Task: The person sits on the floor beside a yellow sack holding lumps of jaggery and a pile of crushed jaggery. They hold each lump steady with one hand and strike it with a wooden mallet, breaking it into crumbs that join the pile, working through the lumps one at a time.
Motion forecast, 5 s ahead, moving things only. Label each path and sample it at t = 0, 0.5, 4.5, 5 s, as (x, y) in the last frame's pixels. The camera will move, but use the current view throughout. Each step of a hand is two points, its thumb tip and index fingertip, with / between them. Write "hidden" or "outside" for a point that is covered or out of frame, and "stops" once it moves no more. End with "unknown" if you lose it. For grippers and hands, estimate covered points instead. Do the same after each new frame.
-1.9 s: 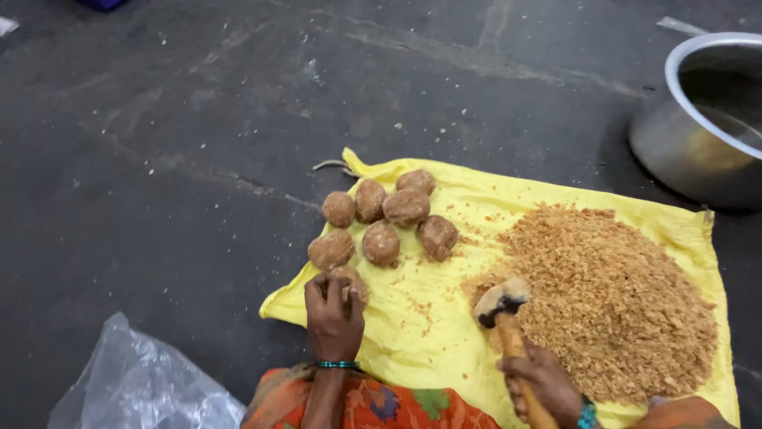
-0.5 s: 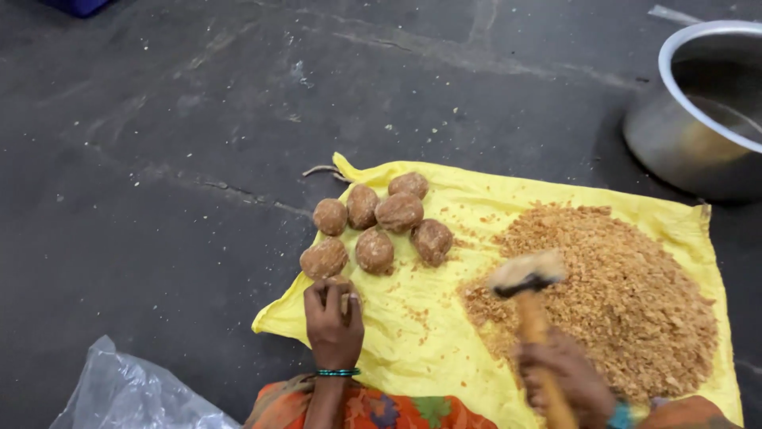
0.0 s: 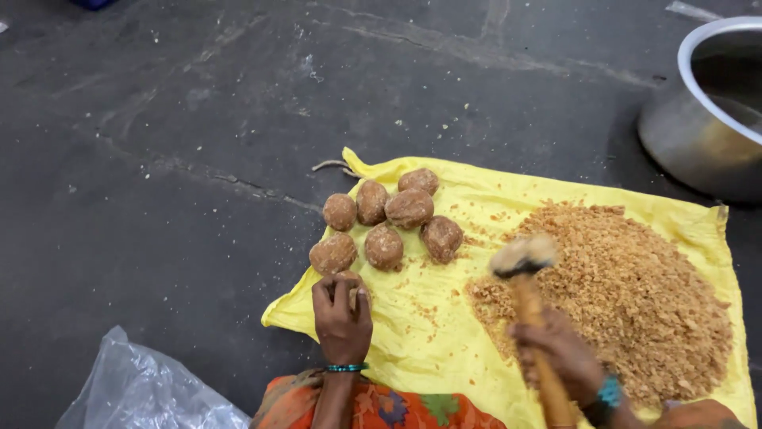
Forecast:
wooden-handled mallet: (527, 298) (576, 310) hidden (609, 367)
round brown jaggery lump: (442, 238) (442, 238) (500, 274) (475, 277)
left hand: (361, 289)/(354, 282) (363, 285)/(356, 277) (513, 301)/(494, 258) (470, 315)/(469, 244)
right hand: (511, 330)/(515, 320) (555, 348)/(556, 344) unknown

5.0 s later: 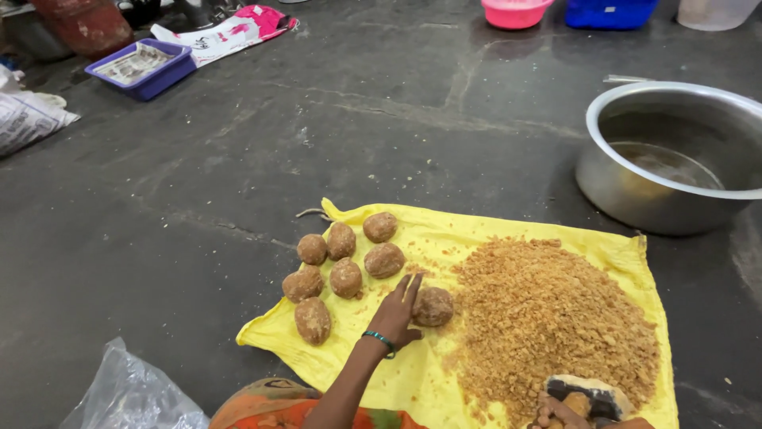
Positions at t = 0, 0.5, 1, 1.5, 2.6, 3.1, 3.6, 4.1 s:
wooden-handled mallet: (580, 402) (565, 323) (458, 310) (478, 236) (479, 300) (436, 305) (439, 292) (459, 253)
left hand: (421, 338)/(418, 273) (332, 329)/(300, 292) (339, 315)/(318, 287) (337, 308)/(319, 284) (340, 307)/(327, 285) (342, 308)/(331, 287) (344, 308)/(333, 289) (351, 311)/(341, 289)
right hand: (580, 402)/(557, 398) (543, 343)/(544, 353) (440, 328)/(460, 321) (450, 256)/(458, 277) (467, 314)/(476, 334) (421, 315)/(440, 322) (423, 304)/(443, 300) (437, 264)/(446, 284)

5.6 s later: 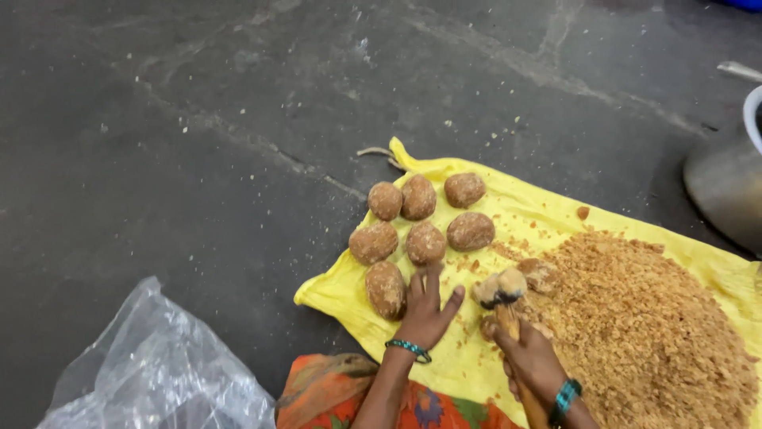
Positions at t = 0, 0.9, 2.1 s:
wooden-handled mallet: (508, 319) (629, 288) (570, 298)
left hand: (461, 289)/(439, 269) (436, 268)/(457, 264) (439, 270)/(457, 272)
right hand: (493, 325)/(504, 336) (614, 291)/(610, 307) (559, 290)/(559, 318)

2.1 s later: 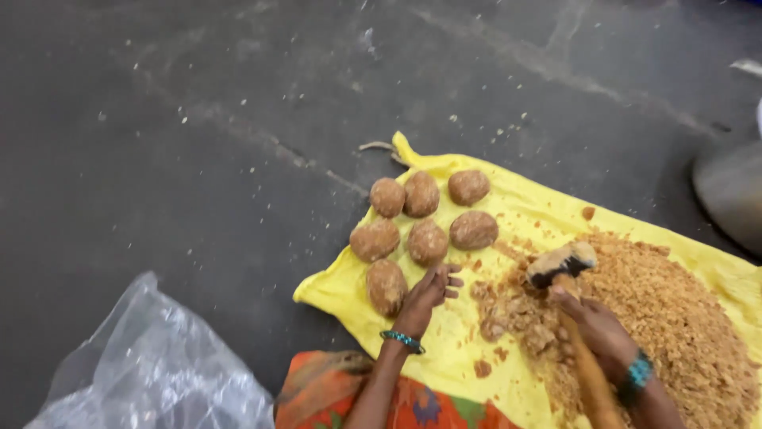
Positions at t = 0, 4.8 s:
left hand: (439, 274)/(457, 276) (529, 296)/(540, 280)

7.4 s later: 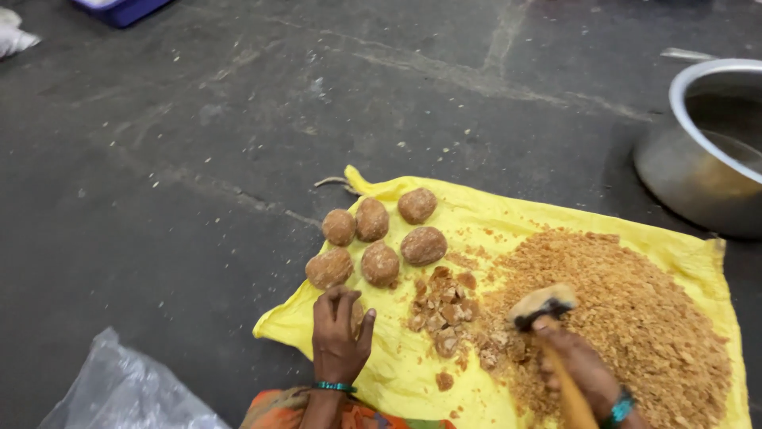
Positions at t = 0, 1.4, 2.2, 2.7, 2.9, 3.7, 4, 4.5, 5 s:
wooden-handled mallet: (551, 340) (524, 322) (571, 356) (582, 358) (537, 360) (563, 393) (541, 395) (567, 402) (615, 415)
left hand: (372, 312)/(357, 294) (374, 302)/(360, 289) (372, 318)/(359, 305) (383, 326)/(369, 309) (395, 339)/(383, 316) outside outside (478, 423)/(476, 383) outside
right hand: (538, 329)/(531, 337) (508, 304)/(510, 310) (544, 344)/(542, 356) (557, 349)/(553, 362) (526, 350)/(527, 365) (538, 374)/(537, 385) (522, 382)/(521, 385) (546, 371)/(544, 375) (589, 382)/(593, 384)

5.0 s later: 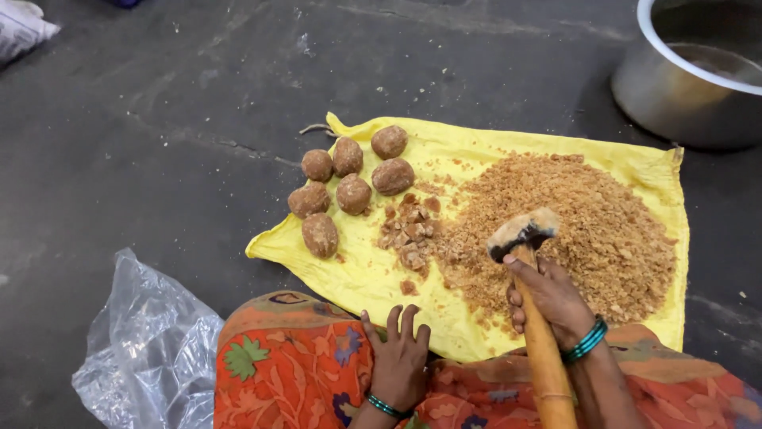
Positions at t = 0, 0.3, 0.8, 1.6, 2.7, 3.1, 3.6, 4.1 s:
wooden-handled mallet: (530, 286) (551, 291) (555, 310) (535, 280) (522, 269) (508, 285) (490, 288) (502, 293)
left hand: (412, 356)/(418, 333) (414, 336)/(421, 335) (410, 350)/(409, 339) (417, 349)/(426, 318) (196, 313)/(218, 284) (201, 307)/(229, 280) (211, 305)/(240, 279) (222, 298)/(250, 275)
right hand: (507, 261)/(516, 267) (527, 263)/(536, 273) (530, 278)/(539, 279) (511, 265)/(513, 267) (501, 254)/(500, 269) (488, 272)/(492, 284) (472, 274)/(476, 287) (483, 282)/(486, 292)

